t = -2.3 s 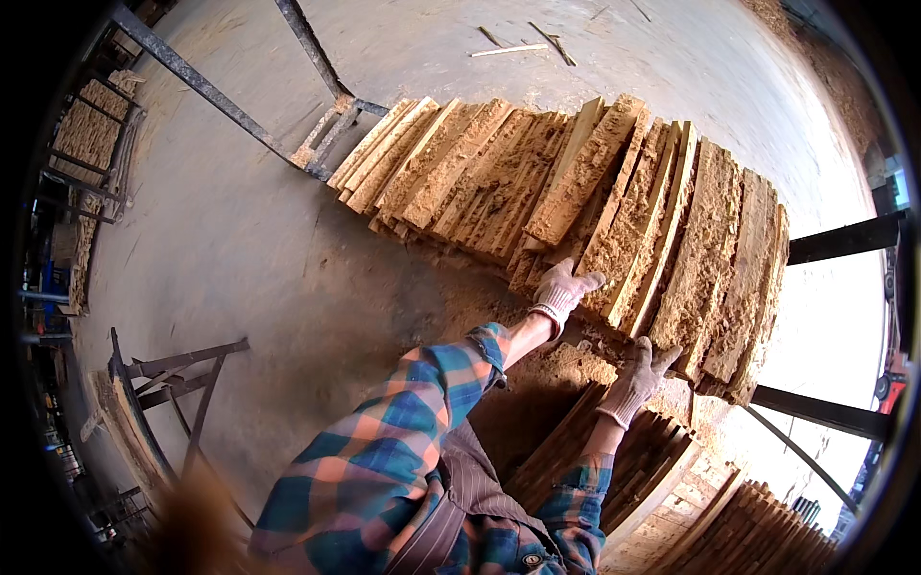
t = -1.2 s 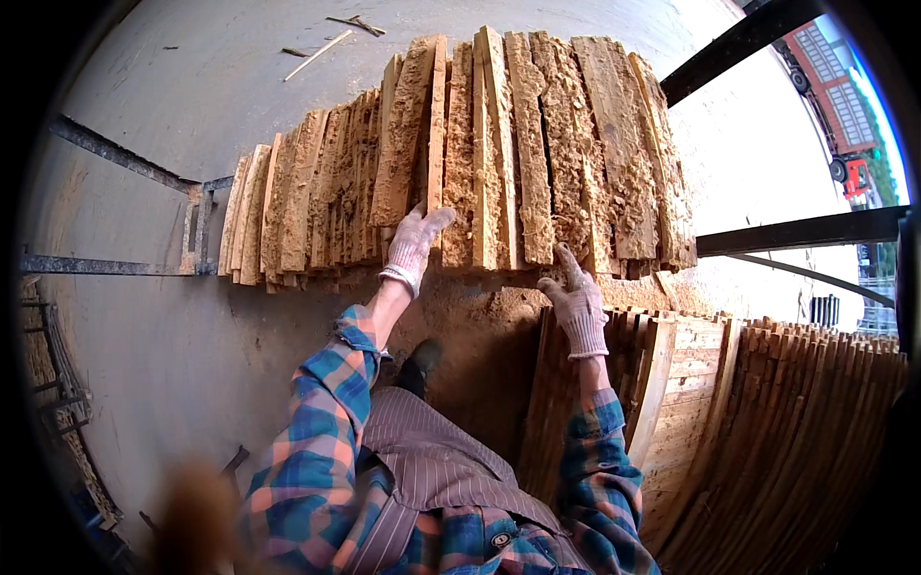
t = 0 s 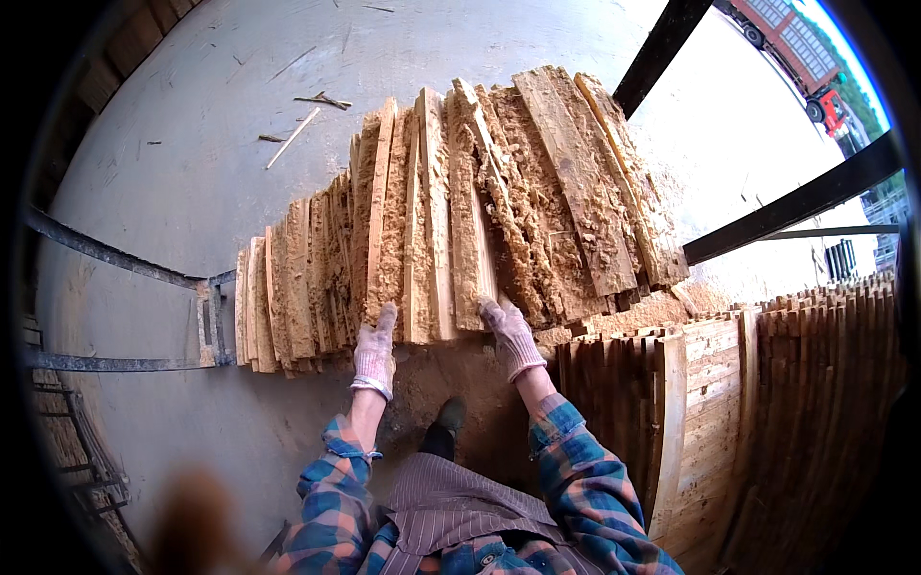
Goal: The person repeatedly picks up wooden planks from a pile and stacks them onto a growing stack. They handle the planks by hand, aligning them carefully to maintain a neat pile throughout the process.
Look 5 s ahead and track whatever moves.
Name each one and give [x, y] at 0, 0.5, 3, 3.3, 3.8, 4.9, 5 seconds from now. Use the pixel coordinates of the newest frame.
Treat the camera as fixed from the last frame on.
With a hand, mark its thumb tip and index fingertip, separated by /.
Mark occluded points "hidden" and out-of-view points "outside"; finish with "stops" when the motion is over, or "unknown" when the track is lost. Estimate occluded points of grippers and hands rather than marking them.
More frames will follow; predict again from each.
bunch of sawdust-covered planks: [430, 218] [440, 254] [692, 455] [690, 457] [680, 454] [684, 448] [681, 438]
knotted wooden plank: hidden hidden [712, 441] [714, 417] stops
flat wooden plank: hidden hidden [706, 496] [706, 493] [695, 536] [697, 545] [697, 545]
left hand: [375, 313]/[379, 314] [409, 364]/[400, 360] [703, 420]/[709, 377] [710, 434]/[727, 394] [694, 332]/[695, 321] [706, 353]/[719, 311] [710, 338]/[718, 300]
right hand: [492, 308]/[495, 299] [511, 349]/[507, 340] [688, 494]/[718, 503] [696, 488]/[709, 488] [679, 540]/[695, 542] [686, 523]/[693, 517] [673, 518]/[686, 514]

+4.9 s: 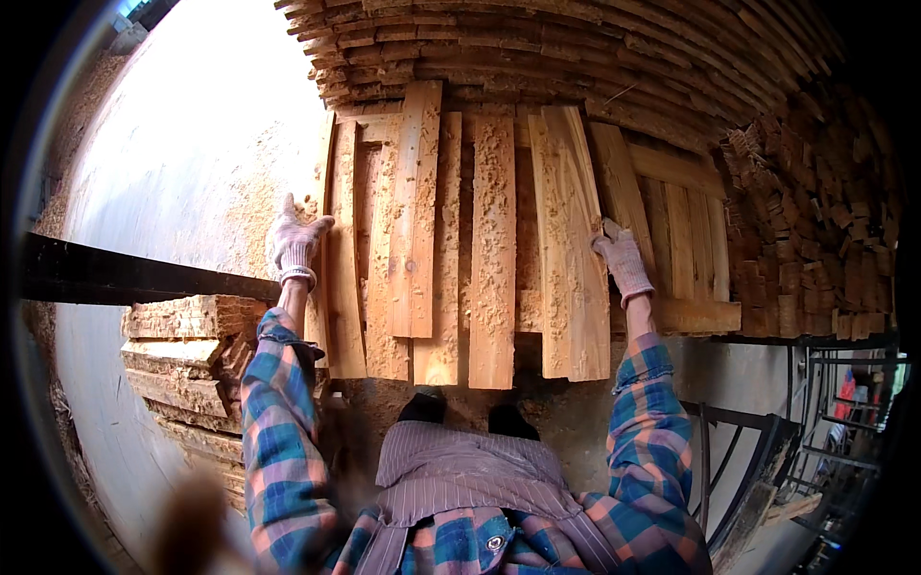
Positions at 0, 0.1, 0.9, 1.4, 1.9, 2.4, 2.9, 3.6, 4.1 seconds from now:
bunch of sawdust-covered planks: [460, 244] [450, 246] [445, 243] [456, 248] [449, 240] [440, 242] [451, 229] [445, 230] [429, 233]
knotted wooden plank: [416, 208] [416, 208] [416, 208] [416, 208] [416, 208] [410, 208] [597, 237] [588, 241] [588, 241]
flat wooden plank: [625, 223] [625, 223] [625, 223] [625, 223] [625, 223] [625, 223] [625, 223] [624, 259] [614, 243]
left hand: [329, 221]/[288, 198] [311, 216]/[277, 200] [314, 216]/[281, 193] [301, 232]/[304, 236] [307, 207]/[304, 218] [312, 202]/[304, 201] [291, 237]/[280, 247] [570, 262]/[557, 220] [572, 252]/[559, 216]
right hand: [590, 242]/[593, 220] [583, 249]/[591, 220] [574, 254]/[604, 217] [581, 243]/[588, 236] [580, 231]/[587, 223] [426, 213]/[468, 169] [567, 266]/[593, 224] [634, 269]/[630, 255] [601, 250]/[629, 211]

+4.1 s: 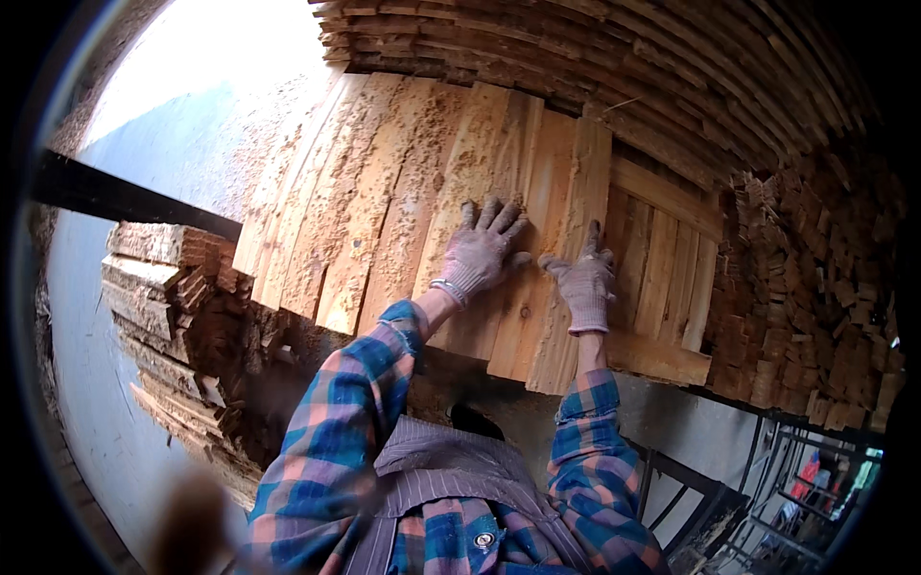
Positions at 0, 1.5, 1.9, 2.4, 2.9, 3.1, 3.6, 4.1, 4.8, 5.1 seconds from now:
bunch of sawdust-covered planks: [403, 208] [403, 208] [403, 208] [397, 198] [410, 188] [392, 189] [392, 187] [393, 184] [408, 198] [436, 207]
flat wooden plank: [578, 256] [564, 263] [573, 238] stops
smooth grained wooden plank: hidden [373, 349] [413, 291] [520, 235] [520, 235] [520, 235] [520, 235] [520, 235] [520, 235] [554, 235]
left hand: [527, 253]/[524, 213] [339, 309]/[358, 319] [386, 317]/[399, 299] [418, 309]/[422, 318] [371, 322]/[370, 313] [342, 283]/[327, 259] [402, 276]/[389, 258] [323, 294]/[309, 287] [291, 245]/[272, 226] [352, 265]/[354, 241]
right hand: [565, 260]/[607, 227] [565, 273]/[580, 232] [470, 382]/[485, 298] [405, 212]/[412, 180] [416, 248]/[421, 236] [379, 307]/[398, 289] [405, 266]/[413, 228] [361, 255]/[359, 243] [348, 265]/[357, 263] [514, 242]/[537, 181]

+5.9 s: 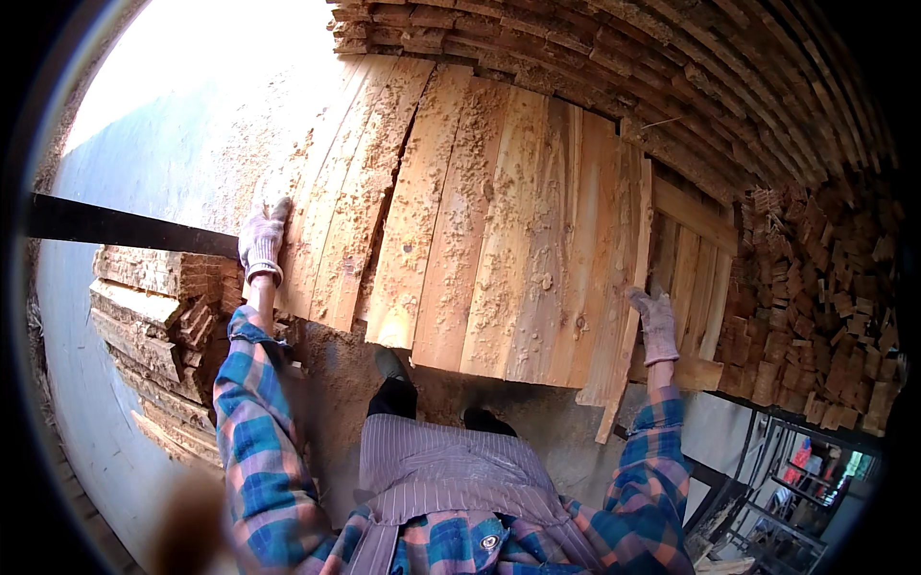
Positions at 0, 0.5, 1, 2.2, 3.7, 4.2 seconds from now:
bunch of sawdust-covered planks: [453, 223] [449, 221] [439, 194] stops
smooth grained wooden plank: [636, 299] [634, 299] [431, 409] [344, 346] [312, 333] [359, 304]
narrow wooden plank: hidden hidden hidden hidden [236, 426] [366, 241]
left hand: [286, 201]/[262, 205] [275, 200]/[250, 193] [365, 380]/[394, 367] [345, 321]/[340, 301] [305, 466]/[312, 442] [385, 302]/[369, 281]
right hand: [654, 290]/[645, 281] [631, 294]/[652, 270] [531, 346]/[561, 295] [469, 377]/[440, 314] [262, 444]/[251, 416] [466, 316]/[434, 225]

